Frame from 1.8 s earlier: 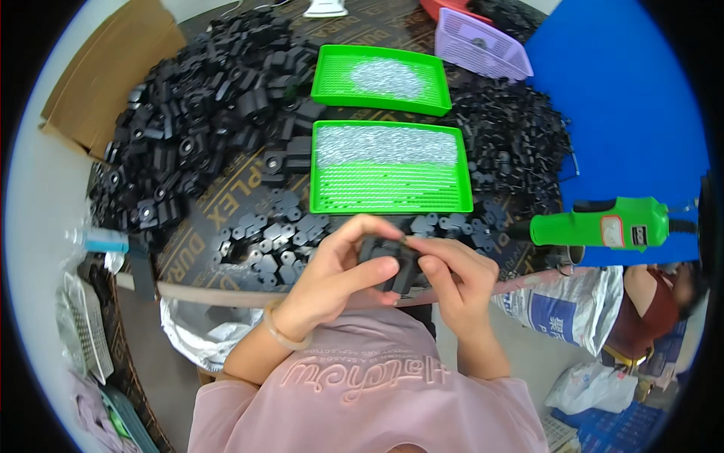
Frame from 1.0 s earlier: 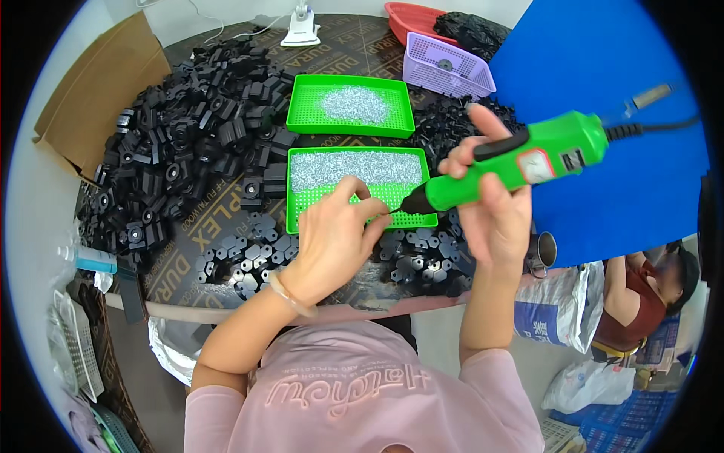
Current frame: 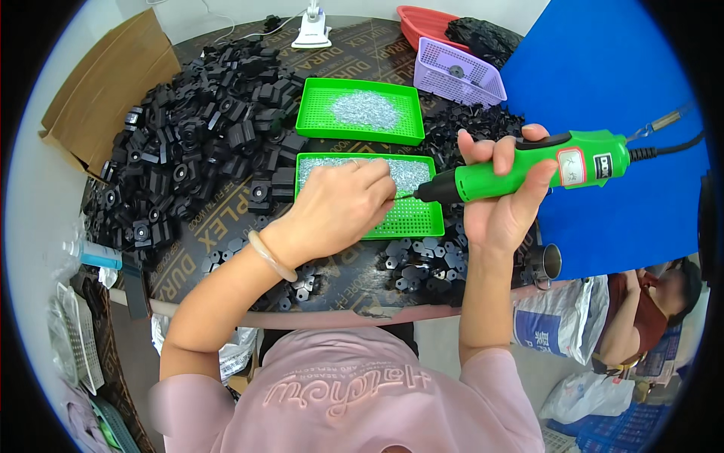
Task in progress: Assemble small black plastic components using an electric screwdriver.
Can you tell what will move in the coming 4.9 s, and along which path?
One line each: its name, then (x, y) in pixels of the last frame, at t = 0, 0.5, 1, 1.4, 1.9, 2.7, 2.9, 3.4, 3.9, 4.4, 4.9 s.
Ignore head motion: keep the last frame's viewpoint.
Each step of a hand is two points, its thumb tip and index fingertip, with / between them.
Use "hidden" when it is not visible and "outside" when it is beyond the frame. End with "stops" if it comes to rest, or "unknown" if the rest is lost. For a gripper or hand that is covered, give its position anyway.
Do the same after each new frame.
green electric screwdriver: (532, 168) (601, 198) (555, 220) (557, 281) (539, 279) (543, 278) (555, 282) (521, 208) (555, 245) stops
black plastic component: hidden hidden (359, 221) (380, 271) (381, 280) (379, 281) (374, 282) (365, 272) (375, 279) (369, 278) (379, 282)
left hand: (387, 204)/(381, 197) (357, 172)/(331, 167) (348, 188)/(373, 194) (372, 228)/(393, 252) (376, 239)/(396, 265) (372, 244)/(398, 264) (370, 247)/(395, 262) (393, 294)/(374, 250) (389, 302)/(378, 256) (384, 298)/(373, 254) (387, 301)/(380, 258)
right hand: (558, 171)/(520, 126) (629, 185)/(608, 147) (539, 213)/(535, 174) (563, 299)/(558, 246) (449, 300)/(486, 245) (507, 307)/(525, 236) (533, 304)/(535, 237) (467, 224)/(504, 181) (398, 296)/(398, 257) (426, 288)/(433, 253) (409, 300)/(412, 265)

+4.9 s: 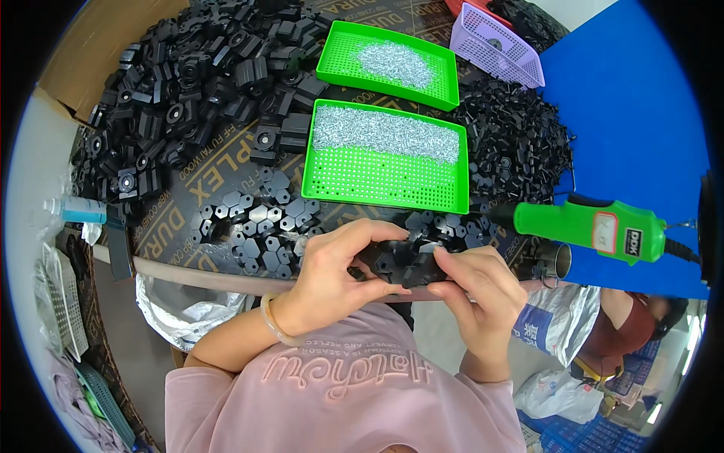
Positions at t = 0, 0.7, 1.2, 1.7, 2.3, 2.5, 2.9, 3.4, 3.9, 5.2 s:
green electric screwdriver: (588, 226) (588, 226) (588, 226) (588, 226) (588, 226) (587, 220) (581, 252) (587, 271) (568, 301) (552, 327)
black plastic component: (398, 262) (396, 288) (398, 280) (400, 283) (390, 268) (385, 265) (382, 272) (387, 274) (397, 274) (401, 275)
left hand: (402, 282)/(401, 233) (387, 305)/(418, 254) (388, 286)/(415, 246) (391, 289)/(418, 247) (388, 283)/(408, 246) (380, 273)/(405, 242) (372, 253)/(400, 251) (382, 255)/(398, 246) (410, 296)/(400, 255) (410, 289)/(414, 276)
right hand: (430, 287)/(442, 250) (437, 293)/(422, 268) (437, 292)/(423, 263) (435, 289)/(425, 261) (555, 306)/(592, 266) (579, 262)/(609, 185) (578, 282)/(597, 190) (594, 305)/(610, 213) (572, 311)/(572, 261) (595, 379)/(557, 297)

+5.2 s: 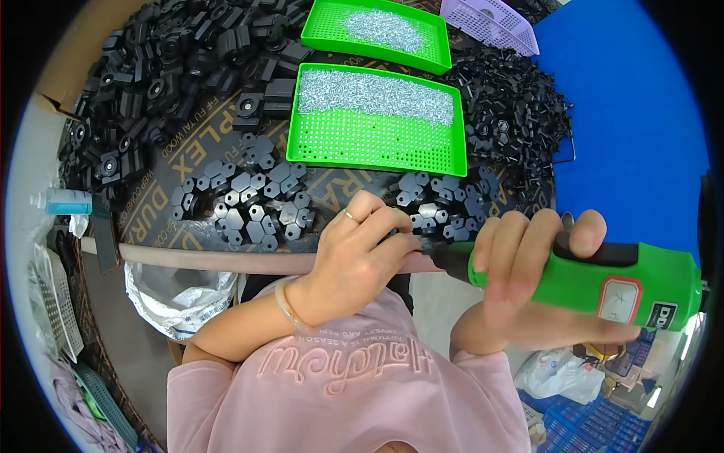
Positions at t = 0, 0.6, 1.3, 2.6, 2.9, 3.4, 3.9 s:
green electric screwdriver: (583, 281) (576, 308) (553, 275) (515, 134) (505, 120) (505, 125) (453, 216)
left hand: (408, 257)/(413, 242) (410, 272)/(406, 256) (392, 265)/(397, 217) (391, 258)/(390, 217) (394, 255)/(395, 215) (391, 255)/(389, 213) (388, 258)/(393, 214)
right hand: (625, 346)/(581, 248) (593, 404)/(585, 287) (541, 310)/(538, 240) (483, 109)/(497, 100) (469, 96)/(482, 91) (492, 99)/(494, 91) (479, 282)/(507, 224)

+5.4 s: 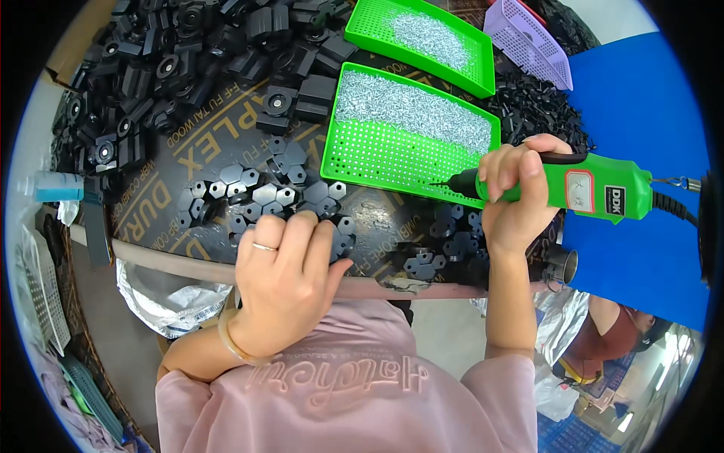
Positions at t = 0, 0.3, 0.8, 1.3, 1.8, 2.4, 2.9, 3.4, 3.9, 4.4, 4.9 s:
green electric screwdriver: (562, 185) (563, 189) (594, 225) (565, 218) (554, 231) (556, 195) (556, 200) (567, 283) (535, 307) (565, 283) (562, 183)
black plastic component: (336, 240) (380, 230) (404, 228) (406, 226) stops
left hand: (338, 268)/(328, 225) (378, 259)/(381, 215) (400, 244)/(400, 203) (401, 246)/(400, 205) (400, 248)/(399, 207) (401, 254)/(397, 208) (400, 254)/(399, 209) (397, 253)/(399, 207) (389, 256)/(397, 207) (397, 263)/(398, 206) (318, 230)/(312, 183)
right hand: (528, 152)/(536, 139) (528, 158)/(532, 142) (580, 203)/(578, 167) (518, 196)/(522, 176) (500, 229)/(526, 195) (512, 166)/(527, 150) (514, 166)/(527, 154) (553, 299)/(565, 249) (423, 291)/(469, 259) (486, 314)/(536, 242) (522, 152)/(532, 133)

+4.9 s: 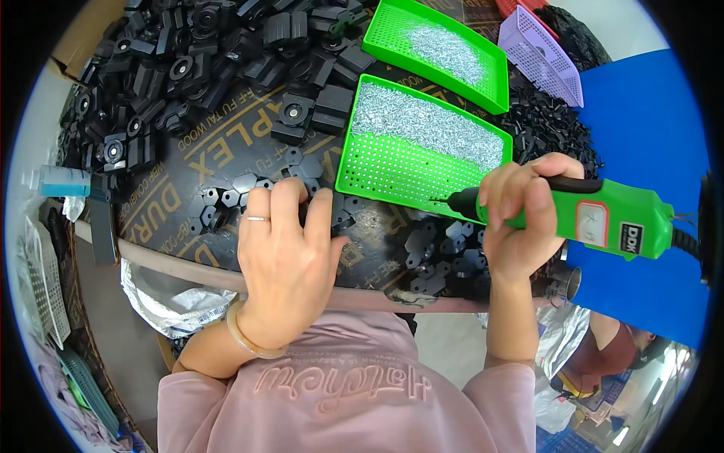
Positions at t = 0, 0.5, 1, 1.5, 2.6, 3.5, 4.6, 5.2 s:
green electric screwdriver: (571, 212) (560, 221) (581, 287) (576, 284) (569, 213) (547, 320) (583, 223) (557, 216)
black plastic component: (337, 214) (398, 245) (407, 244) (407, 243) (409, 242) (406, 242) (406, 263) (406, 263)
black plastic component: (296, 260) (296, 260) (296, 260) (296, 260) (296, 260) (296, 260) (296, 260) (314, 252)
left hand: (330, 244)/(327, 198) (381, 270)/(388, 231) (381, 270)/(396, 222) (384, 268)/(395, 220) (391, 268)/(400, 221) (387, 269)/(402, 220) (389, 317)/(395, 265) (318, 284)/(328, 254)
right hand: (536, 181)/(546, 160) (518, 192)/(527, 173) (563, 289)/(577, 228) (529, 271)/(551, 225) (530, 183)/(541, 168) (459, 328)/(512, 276) (558, 201)/(561, 172) (516, 192)/(529, 172)

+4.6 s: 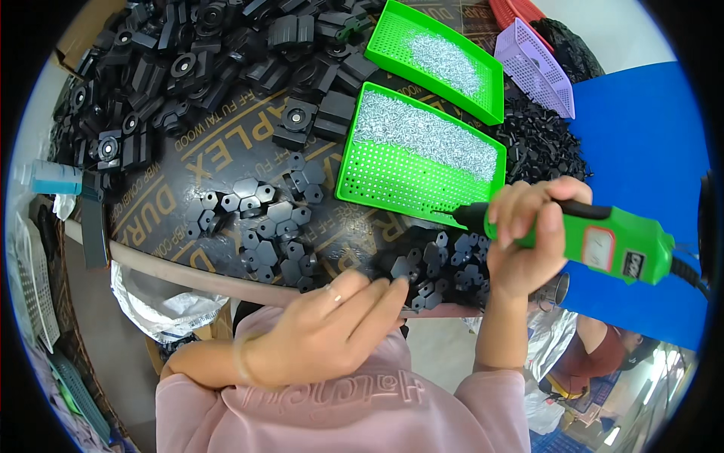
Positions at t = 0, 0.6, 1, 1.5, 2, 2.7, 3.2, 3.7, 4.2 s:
green electric screwdriver: (577, 233) (553, 226) (554, 231) (554, 232) (577, 285) (553, 269) (547, 270) (552, 215) (579, 244)
black plastic component: (297, 266) (315, 257) (308, 263) (360, 244) (391, 235) (394, 243) stops
left hand: (388, 322)/(398, 271) (317, 290)/(329, 260) (323, 283)/(333, 268) (366, 275)/(378, 234) (377, 261)/(381, 219) (377, 263)/(386, 226) stops
right hand: (556, 213)/(558, 186) (516, 204)/(527, 184) (517, 206)/(527, 186) (519, 207)/(531, 186) (547, 283)/(560, 222) (473, 259)/(511, 222) (471, 271)/(509, 233) (515, 187)/(527, 169) (574, 236)/(569, 197)

